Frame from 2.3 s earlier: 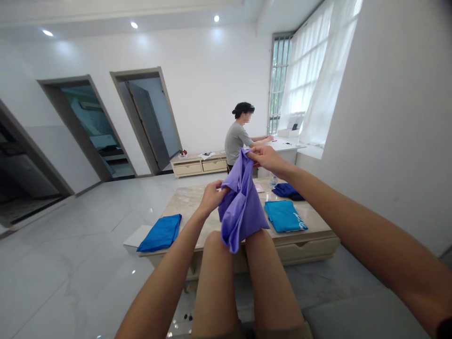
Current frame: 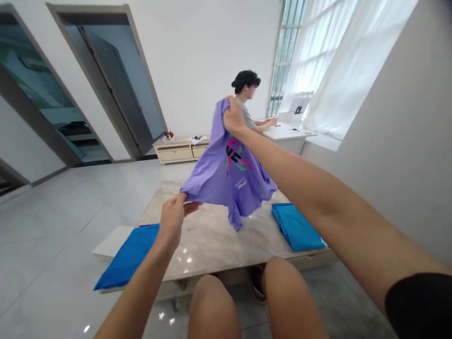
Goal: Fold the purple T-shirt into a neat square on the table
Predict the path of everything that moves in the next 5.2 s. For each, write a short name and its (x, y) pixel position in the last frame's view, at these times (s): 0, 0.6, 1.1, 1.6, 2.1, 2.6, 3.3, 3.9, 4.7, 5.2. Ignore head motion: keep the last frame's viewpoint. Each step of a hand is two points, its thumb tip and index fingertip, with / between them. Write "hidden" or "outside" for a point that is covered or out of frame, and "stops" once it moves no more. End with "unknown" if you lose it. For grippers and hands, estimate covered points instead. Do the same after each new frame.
purple T-shirt: (230, 169) (220, 224) (223, 223) (229, 230) (228, 232) (220, 206) (227, 217) (227, 225) (225, 238) (229, 236)
left hand: (192, 190)/(198, 198) (205, 250)/(207, 249) (189, 254)/(190, 251) (199, 253)/(199, 253) (205, 224)/(202, 216) (203, 196)/(198, 191) (203, 226)/(199, 217) (183, 280)/(185, 281) (197, 246)/(195, 235) (199, 243)/(193, 233)
right hand: (217, 115)/(207, 107) (224, 232)/(215, 225) (244, 254)/(244, 255) (268, 230)/(262, 230) (246, 216)/(247, 207) (234, 189)/(235, 183) (254, 213)/(252, 206) (274, 262)/(270, 265) (250, 234)/(249, 223) (255, 230)/(255, 219)

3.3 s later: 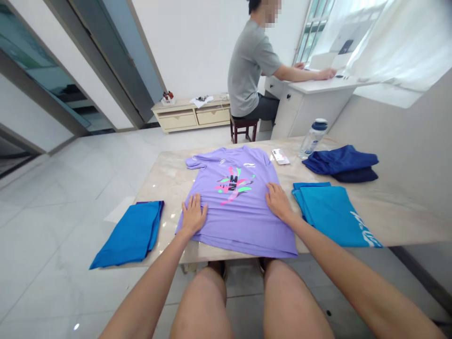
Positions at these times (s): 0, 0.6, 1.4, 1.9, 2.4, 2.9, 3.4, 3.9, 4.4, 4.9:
purple T-shirt: (234, 196) (233, 205) (231, 219) (237, 217) (241, 220) (243, 220) (240, 218) (239, 221) (238, 219) (232, 222)
left hand: (205, 206)/(200, 195) (182, 266)/(185, 266) (198, 228)/(196, 215) (200, 225)/(194, 212) (178, 220)/(179, 215) (173, 215)/(174, 214) (180, 210)/(179, 210) (168, 229)/(168, 230) (201, 216)/(198, 204) (189, 219)/(182, 210)
right hand: (268, 192)/(265, 184) (290, 253)/(284, 255) (262, 218)/(260, 204) (267, 213)/(267, 200) (275, 224)/(275, 209) (274, 222)/(274, 209) (274, 223)/(273, 208) (274, 223)/(273, 208) (274, 223)/(272, 208) (273, 190)/(277, 190)

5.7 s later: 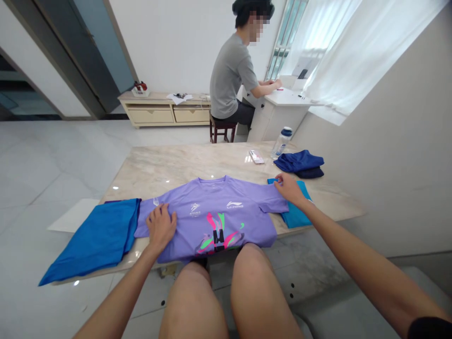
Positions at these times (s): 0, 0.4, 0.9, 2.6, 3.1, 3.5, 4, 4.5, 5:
purple T-shirt: (215, 218) (216, 220) (218, 212) (212, 207) (212, 210) (213, 209) (212, 209) (209, 209) (220, 209)
left hand: (173, 210)/(167, 202) (172, 190)/(170, 190) (171, 167)/(168, 167) (166, 278)/(171, 274) (171, 223)/(170, 229) (172, 223)/(171, 231) (172, 223)/(171, 230) (172, 224)/(171, 231) (175, 210)/(174, 210)
right hand: (275, 182)/(275, 179) (244, 181)/(247, 182) (235, 156)/(239, 158) (274, 250)/(269, 250) unknown

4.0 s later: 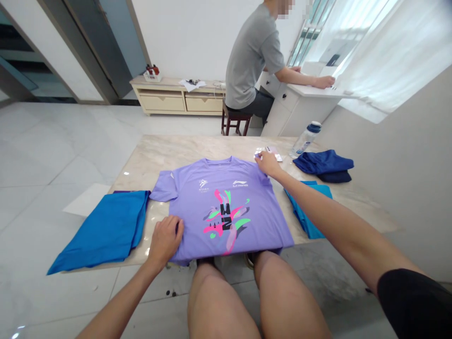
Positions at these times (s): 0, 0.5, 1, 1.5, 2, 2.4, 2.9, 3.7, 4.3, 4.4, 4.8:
purple T-shirt: (223, 208) (220, 208) (231, 208) (227, 209) (235, 209) (235, 214) (234, 215) (237, 212) (237, 216) (237, 217) (234, 213)
left hand: (182, 221)/(180, 228) (181, 222)/(179, 229) (185, 207)/(183, 206) (175, 184)/(170, 186) (216, 173)/(213, 174) (203, 168)/(199, 164) (206, 181)/(200, 179) (195, 193)/(197, 190) (187, 240)/(191, 239) (192, 242)/(193, 238) (210, 229)/(210, 213)
right hand: (255, 158)/(256, 158) (245, 191)/(245, 181) (259, 200)/(257, 189) (259, 200)/(256, 189) (259, 201)/(257, 189) (263, 178)/(262, 170) (257, 177)/(259, 174) (278, 188)/(271, 184) (292, 229)/(285, 230) (289, 226)/(283, 228) (267, 223)/(263, 208)

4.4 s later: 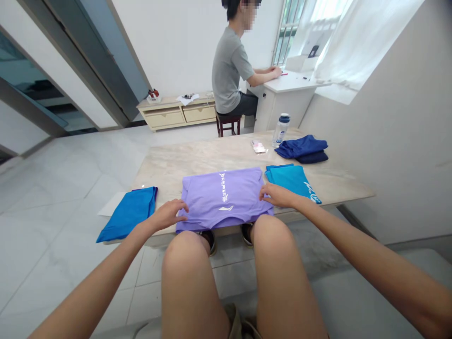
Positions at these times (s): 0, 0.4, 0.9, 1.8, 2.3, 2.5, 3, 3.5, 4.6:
purple T-shirt: (223, 199) (224, 198) (219, 185) (217, 194) (220, 197) (221, 198) (212, 196) (208, 198) (206, 200)
left hand: (187, 217)/(188, 215) (203, 210)/(203, 199) (200, 195)/(200, 185) (265, 206)/(256, 200) (269, 203)/(270, 198) (270, 205)/(269, 200) (226, 204)/(225, 206) (193, 209)/(194, 216) (181, 210)/(179, 215)
right hand: (264, 200)/(260, 203) (249, 201)/(247, 191) (241, 186)/(240, 177) (258, 173)/(254, 173) (260, 180)/(262, 184) (254, 181)/(260, 183) (233, 166)/(238, 166) (206, 171)/(208, 173) unknown

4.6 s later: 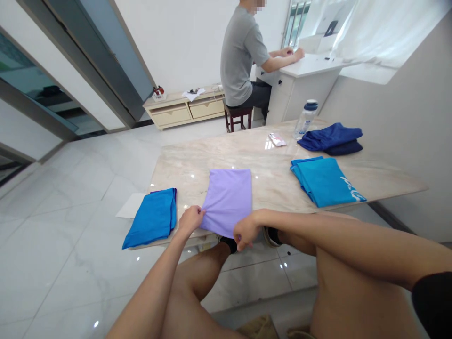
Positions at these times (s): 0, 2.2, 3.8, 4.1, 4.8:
purple T-shirt: (228, 200) (236, 201) (236, 202) (246, 204) (114, 288)
left hand: (203, 211)/(201, 217) (216, 192)/(212, 199) (225, 198)/(217, 201) unknown

